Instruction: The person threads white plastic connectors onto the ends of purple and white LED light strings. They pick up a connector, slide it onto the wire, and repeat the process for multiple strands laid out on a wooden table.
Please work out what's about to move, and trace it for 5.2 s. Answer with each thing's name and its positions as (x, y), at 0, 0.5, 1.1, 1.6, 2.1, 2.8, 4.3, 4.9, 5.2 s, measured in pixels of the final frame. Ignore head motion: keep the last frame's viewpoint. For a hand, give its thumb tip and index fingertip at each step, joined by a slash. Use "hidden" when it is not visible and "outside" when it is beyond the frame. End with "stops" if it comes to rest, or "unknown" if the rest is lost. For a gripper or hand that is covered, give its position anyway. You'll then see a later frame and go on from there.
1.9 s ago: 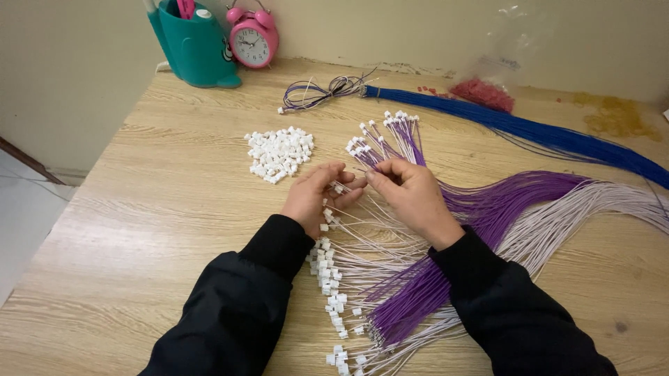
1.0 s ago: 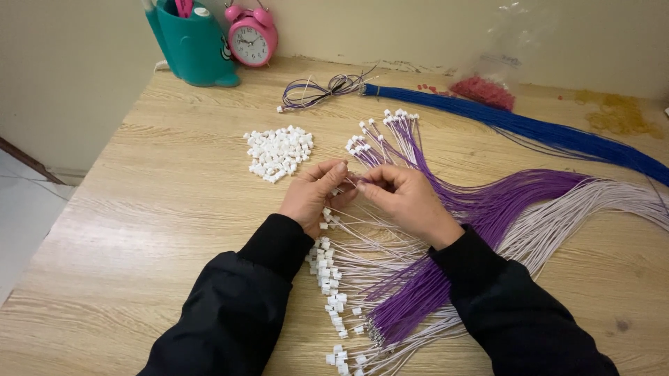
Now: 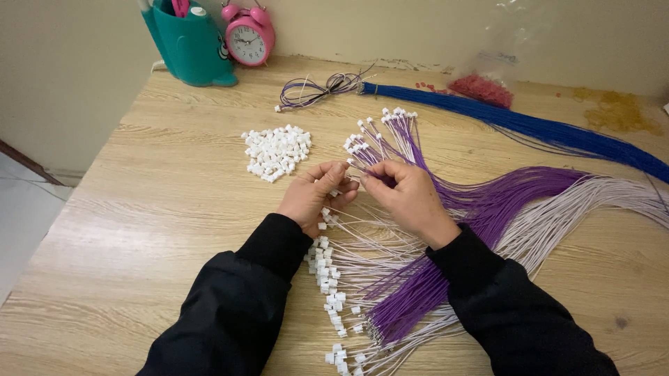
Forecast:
small bunch of purple wires: (368, 173) (367, 172) (366, 176) (371, 166) (370, 165) (360, 171) (359, 179) (363, 177) (360, 184)
right hand: (366, 182)/(366, 181) (364, 181)/(366, 179) (359, 184)/(363, 184) (370, 174)/(367, 172) (373, 169)/(368, 166) (361, 177)/(358, 171) (357, 182)/(353, 179) (358, 181)/(358, 175) (353, 192)/(351, 184)

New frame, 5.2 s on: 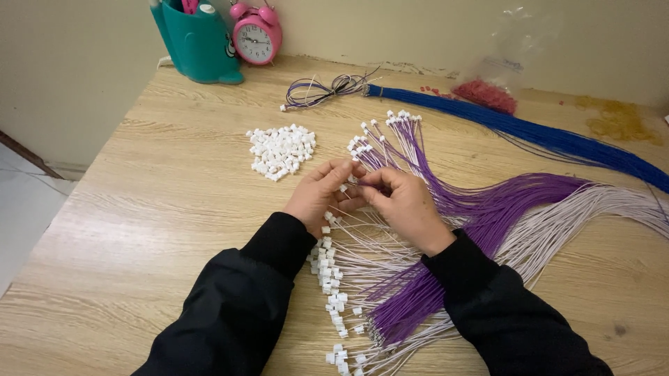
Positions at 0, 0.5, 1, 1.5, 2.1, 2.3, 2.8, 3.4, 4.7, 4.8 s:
small bunch of purple wires: (364, 185) (369, 175) (369, 173) (372, 175) (374, 174) (374, 175) (373, 176) (373, 171) (369, 174) (369, 176)
left hand: (347, 164)/(355, 166) (342, 169)/(351, 165) (349, 169)/(352, 168) (348, 170)/(353, 166) (348, 169)/(354, 167) (350, 169)/(354, 168) (354, 174)/(357, 172) (352, 166)/(357, 164) (356, 177)/(356, 177) (356, 176)/(357, 176)
right hand: (357, 193)/(355, 184) (365, 182)/(363, 176) (367, 177)/(366, 177) (370, 185)/(370, 184) (369, 182)/(373, 184) (367, 183)/(373, 186) (368, 182)/(373, 185) (375, 176)/(365, 173) (368, 179)/(368, 175) (366, 182)/(367, 175)

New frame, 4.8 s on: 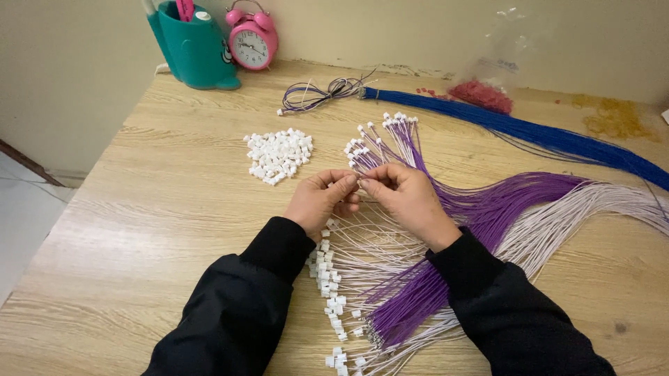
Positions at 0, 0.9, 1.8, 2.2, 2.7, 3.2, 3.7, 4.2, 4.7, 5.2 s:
small bunch of purple wires: (366, 178) (370, 173) (370, 173) (369, 173) (370, 174) (372, 179) (370, 181) (370, 183) (377, 165) (363, 194)
left hand: (354, 178)/(354, 178) (349, 176)/(354, 165) (347, 172)/(353, 166) (350, 170)/(352, 167) (351, 182)/(352, 170) (351, 183)/(354, 173) (351, 184)/(356, 173) (354, 187)/(360, 177) (349, 185)/(348, 162) (346, 182)/(347, 161)
right hand: (364, 183)/(364, 177) (368, 179)/(366, 181) (371, 181)/(369, 183) (370, 182)/(368, 184) (374, 184)/(371, 184) (370, 187)/(373, 189) (368, 191)/(372, 190) (366, 191)/(370, 189) (383, 171)/(376, 168) (355, 211)/(355, 196)

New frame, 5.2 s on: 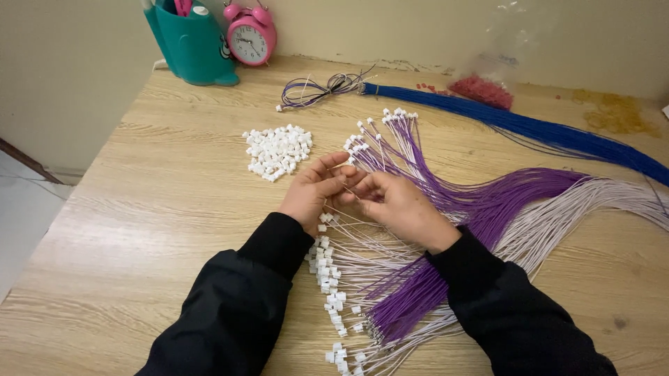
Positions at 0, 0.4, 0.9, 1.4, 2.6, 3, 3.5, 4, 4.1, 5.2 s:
bundle of purple and white wires with connectors: (394, 146) (394, 146) (394, 146) (394, 146) (394, 146) (394, 146) (396, 148) (422, 132) (427, 123) (411, 141)
small bunch of purple wires: (362, 189) (364, 180) (366, 173) (365, 176) (365, 178) (365, 179) hidden hidden hidden hidden
left hand: (344, 177)/(345, 156) (347, 170)/(352, 165) (345, 171)/(349, 166) (346, 171)/(349, 163) (350, 174)/(350, 166) (352, 176)/(353, 169) (340, 177)/(345, 171) (357, 196)/(361, 181) (358, 198)/(362, 183) (353, 187)/(356, 174)
right hand: (354, 206)/(353, 191) (363, 198)/(360, 188) (366, 175)/(363, 179) (365, 181)/(365, 182) (364, 185)/(367, 190) (364, 182)/(367, 189) (361, 207)/(373, 162) (407, 145)/(409, 126) (415, 138)/(418, 119) (391, 243)/(387, 218)

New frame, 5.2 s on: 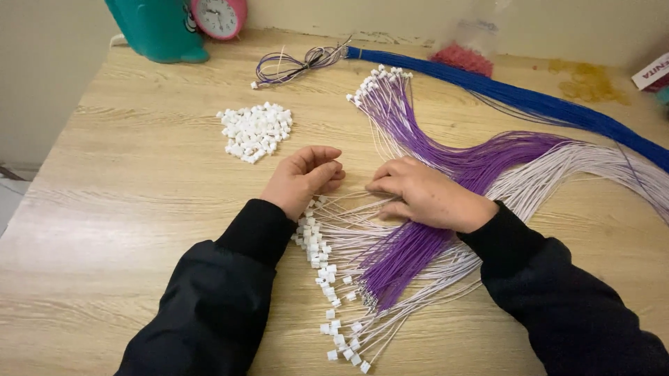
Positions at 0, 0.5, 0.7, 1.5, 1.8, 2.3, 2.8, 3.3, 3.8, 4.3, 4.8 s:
small bunch of white wires with connectors: (350, 208) (349, 200) (351, 178) (355, 167) (368, 144) (353, 157) (364, 139) (358, 147) (362, 149) (363, 148) (381, 145)
left hand: (335, 166)/(338, 152) (322, 154)/(323, 140) (311, 141)/(319, 138) (339, 185)/(325, 142) (340, 187)/(334, 147) (348, 170)/(323, 126) (345, 174)/(324, 135) (352, 163)/(320, 124) (359, 166)/(342, 137) (356, 164)/(351, 142) (353, 178)/(349, 153)
right hand: (377, 220)/(372, 195) (382, 202)/(390, 198) (392, 185)/(391, 185) (381, 172)/(382, 173) (401, 149)/(393, 155) (383, 169)/(383, 177) (397, 144)/(392, 158) (383, 158)/(379, 163) (389, 153)/(387, 160) (392, 149)/(387, 158) (417, 133)/(410, 152)

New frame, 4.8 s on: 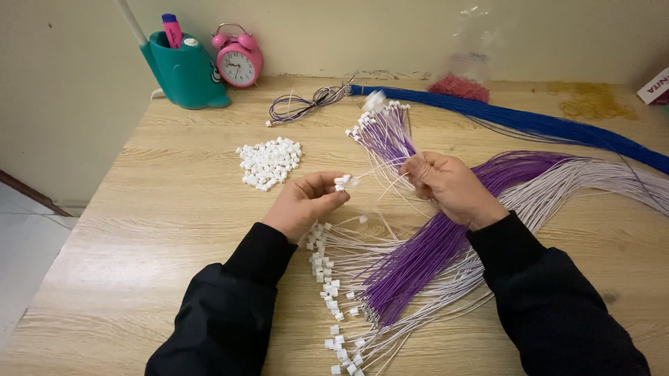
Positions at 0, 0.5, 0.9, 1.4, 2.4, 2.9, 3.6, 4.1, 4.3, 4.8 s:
small bunch of white wires with connectors: (378, 168) (367, 172) (370, 176) (363, 177) (372, 165) (378, 164) (385, 149) (347, 177) (336, 173) (337, 181)
left hand: (354, 200)/(351, 177) (348, 192)/(348, 179) (352, 196)/(349, 175) (353, 194)/(351, 184) (344, 209)/(349, 194) (348, 230)/(349, 225) (350, 180)/(348, 170) (324, 172)/(318, 151) (319, 172)/(317, 148) (326, 168)/(325, 159)
right hand: (409, 156)/(405, 173) (389, 173)/(385, 191) (393, 168)/(382, 186) (384, 183)/(380, 186) (393, 171)/(393, 178) (401, 163)/(405, 185) (403, 153)/(405, 175) (368, 185)/(366, 193) (354, 181)/(353, 183) (350, 183)/(352, 192)

